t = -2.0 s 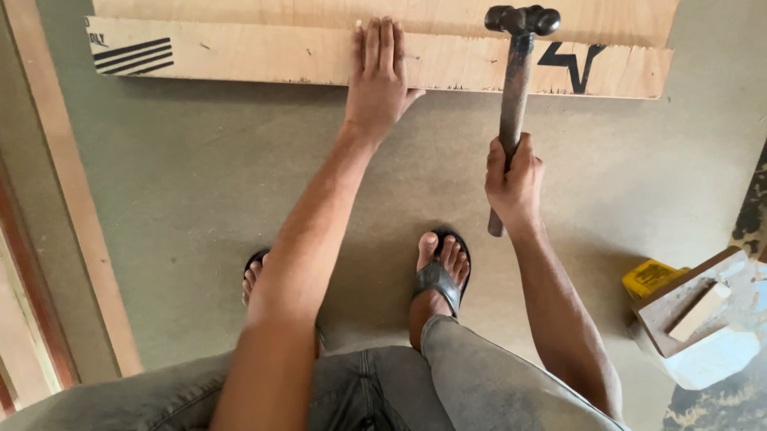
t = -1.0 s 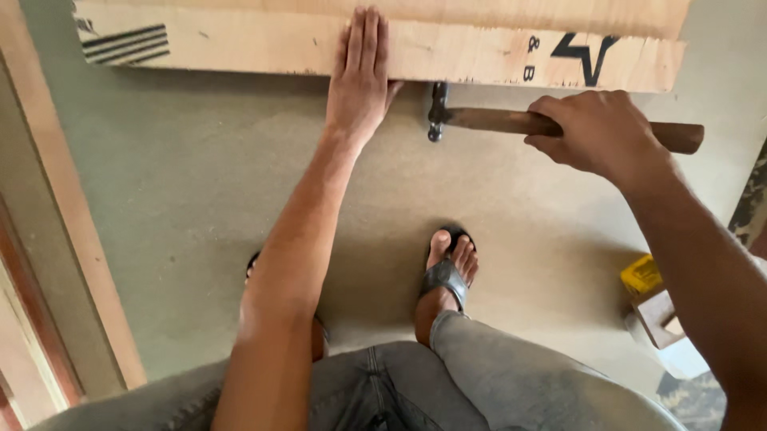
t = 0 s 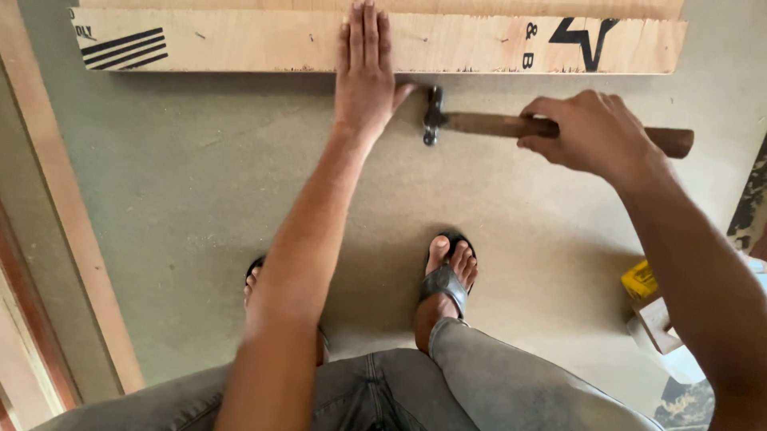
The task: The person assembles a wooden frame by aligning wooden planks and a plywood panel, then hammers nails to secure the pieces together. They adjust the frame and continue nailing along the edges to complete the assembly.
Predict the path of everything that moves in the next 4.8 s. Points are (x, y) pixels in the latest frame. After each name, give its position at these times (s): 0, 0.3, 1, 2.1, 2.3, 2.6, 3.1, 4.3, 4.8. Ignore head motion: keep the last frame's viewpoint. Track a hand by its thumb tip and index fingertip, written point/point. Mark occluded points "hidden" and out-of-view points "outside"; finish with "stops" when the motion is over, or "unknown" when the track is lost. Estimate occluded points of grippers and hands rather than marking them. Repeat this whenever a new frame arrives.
ball-peen hammer with wooden handle: (542, 128) (543, 165) (451, 115) (578, 201) (412, 121) (456, 111) (458, 116) (397, 124) (369, 126)
left hand: (419, 84)/(381, 13) (433, 79)/(388, 12) (373, 112)/(333, 36) (382, 101)/(338, 36) (382, 99)/(340, 33) (380, 99)/(340, 37) (407, 90)/(386, 30) (333, 111)/(281, 44) (330, 108)/(276, 38)
right hand: (525, 148)/(532, 124) (528, 181)/(538, 146) (453, 147)/(463, 157) (454, 191)/(461, 184) (425, 165)/(431, 162) (441, 161)/(449, 163) (433, 157)/(437, 163) (385, 168)/(395, 168) (381, 165)/(389, 164)

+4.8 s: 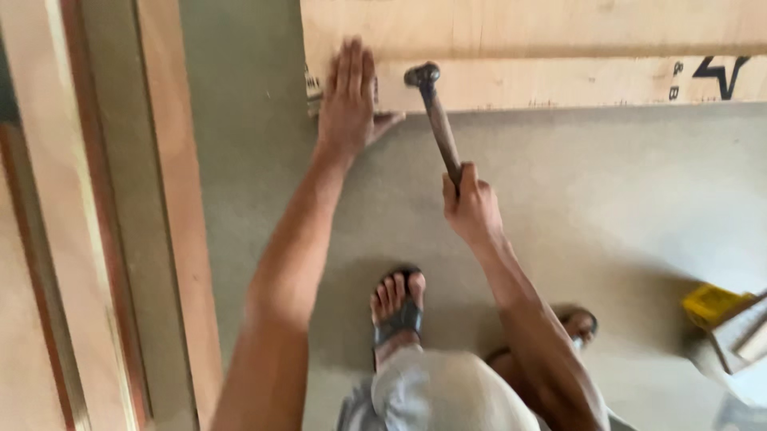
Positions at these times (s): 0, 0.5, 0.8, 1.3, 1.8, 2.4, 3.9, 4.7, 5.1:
ball-peen hammer with wooden handle: (446, 144) (467, 137) (444, 134) (439, 134) (416, 125) (490, 135) (387, 132) (378, 144) (409, 142)
left hand: (406, 122)/(370, 51) (356, 114)/(323, 40) (339, 110)/(326, 23) (335, 125)/(327, 27) (335, 117)/(327, 22) (337, 116)/(328, 25) (349, 188)/(330, 154) (341, 182)/(321, 147) (340, 181)/(320, 147)
right hand: (453, 183)/(460, 183) (456, 174)/(464, 176) (441, 171)/(449, 174) (452, 152)/(471, 133) (429, 160)/(437, 149) (431, 171)/(437, 170) (391, 153)/(403, 150) (388, 169)/(400, 160) (392, 171)/(398, 170)

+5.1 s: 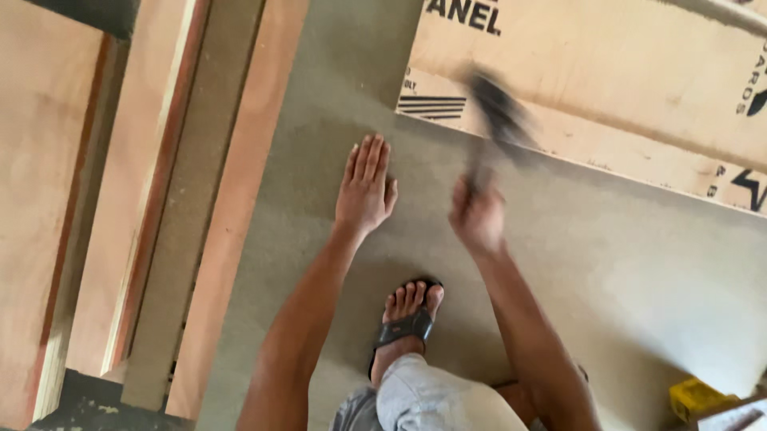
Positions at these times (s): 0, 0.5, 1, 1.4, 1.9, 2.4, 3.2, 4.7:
ball-peen hammer with wooden handle: (481, 162) (448, 146) (464, 154) (463, 154) (561, 177) (539, 174) (515, 176) (761, 289)
left hand: (391, 183)/(381, 147) (391, 182)/(381, 146) (390, 184)/(379, 146) (405, 152)/(395, 109) (450, 162)/(438, 116) (449, 179)/(456, 141) (437, 172)/(457, 139) (509, 189)/(520, 155)
right hand: (458, 185)/(461, 186) (453, 181)/(459, 174) (446, 180)/(457, 180) (456, 182)/(466, 182) (538, 210)/(546, 204) (523, 218)/(530, 217) (505, 210)/(516, 209) (636, 272)/(625, 267)

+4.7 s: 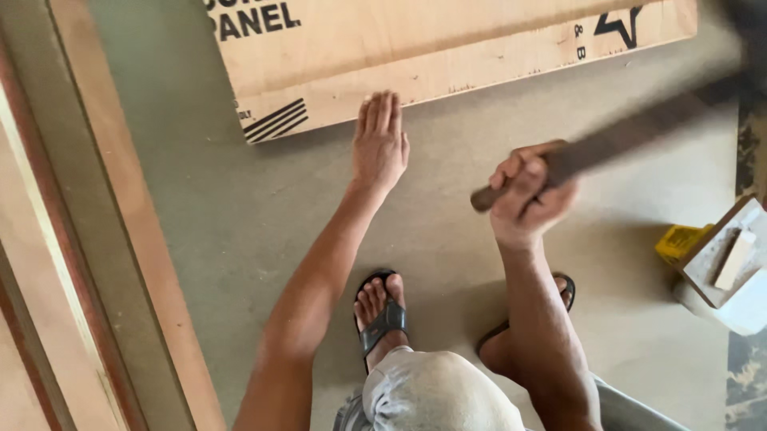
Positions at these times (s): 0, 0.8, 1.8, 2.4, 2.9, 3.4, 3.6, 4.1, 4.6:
ball-peen hammer with wooden handle: (623, 134) (479, 113) (463, 107) (535, 107) (604, 97) (581, 108) (548, 108) (520, 113) (514, 113)
left hand: (399, 135)/(391, 98) (392, 146)/(399, 101) (396, 106)/(401, 70) (409, 78)/(402, 11) (455, 114)/(457, 75) (451, 114)/(465, 76) (449, 113)/(465, 78) stops
right hand: (509, 167)/(504, 166) (472, 159)/(480, 159) (462, 132)/(474, 134) (520, 128)/(522, 136) (590, 129)/(573, 126) (545, 151)/(548, 152) (534, 136)/(540, 134) (517, 135)/(525, 140) (511, 137)/(521, 137)

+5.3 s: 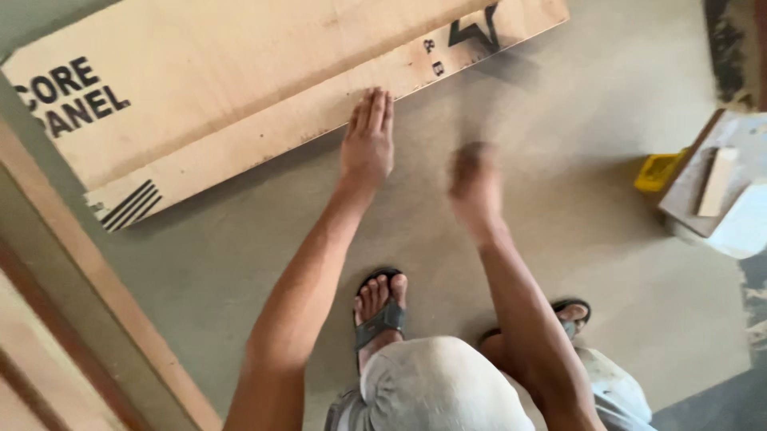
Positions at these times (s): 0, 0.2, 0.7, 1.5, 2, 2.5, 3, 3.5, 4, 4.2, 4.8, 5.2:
ball-peen hammer with wooden handle: (476, 126) (503, 101) (541, 106) (473, 103) (540, 143) (474, 119) (554, 131) (550, 137) (484, 142) stops
plywood panel with nailed edge strip: (294, 66) (294, 66) (294, 66) (294, 66) (294, 66) (294, 66) (330, 41) (294, 60) (292, 52) (292, 52) (229, 83) (223, 50)
left hand: (383, 136)/(385, 97) (381, 137)/(387, 98) (377, 138)/(387, 96) (375, 141)/(388, 97) (374, 141)/(388, 97) (385, 112)/(377, 71) (383, 117)/(369, 68) (456, 104)/(443, 58) (281, 145)/(263, 111) (197, 173)/(154, 147) (230, 157)/(180, 117) (219, 150)/(172, 101)
right hand: (488, 145)/(483, 155) (486, 160)/(487, 167) (480, 156)/(488, 158) (462, 154)/(471, 153) (476, 163)/(478, 170) (468, 146)/(479, 145) (534, 153)/(534, 156) (537, 143)/(536, 151) (467, 110)/(475, 93) (350, 105)/(356, 74) (287, 130)/(261, 78) (294, 111)/(268, 54)

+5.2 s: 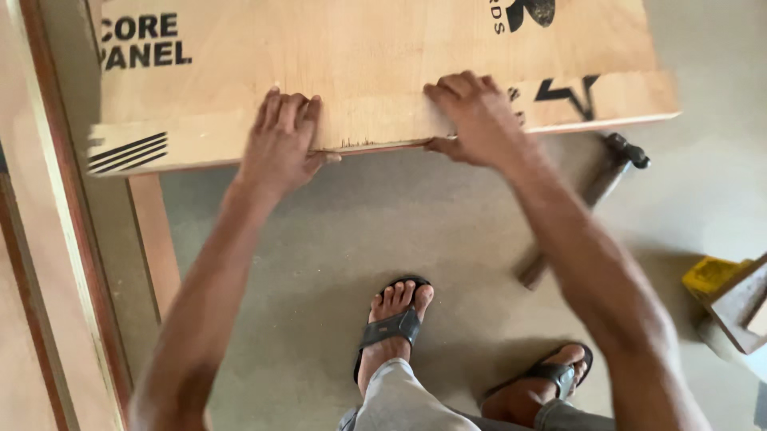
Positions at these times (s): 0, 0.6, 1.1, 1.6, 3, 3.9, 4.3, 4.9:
ball-peen hammer with wooden handle: (584, 206) (584, 206) (532, 278) outside outside outside outside outside
plywood panel with nailed edge strip: (378, 66) (383, 96) (393, 146) (380, 206) (373, 243) (406, 221) (415, 223) (383, 203)
left hand: (339, 161)/(314, 100) (354, 87)/(314, 122) (334, 161)/(292, 161) (107, 251)/(30, 250) (46, 270)/(50, 235) (61, 254)/(78, 225) (53, 258)/(86, 233) (65, 255)/(40, 226)
right hand: (430, 149)/(430, 89) (624, 81)/(632, 76) (539, 239)/(539, 238) (391, 335)/(420, 301) (169, 404)/(76, 396) (165, 390)/(64, 383) (182, 375)/(89, 360) (167, 413)/(67, 406)

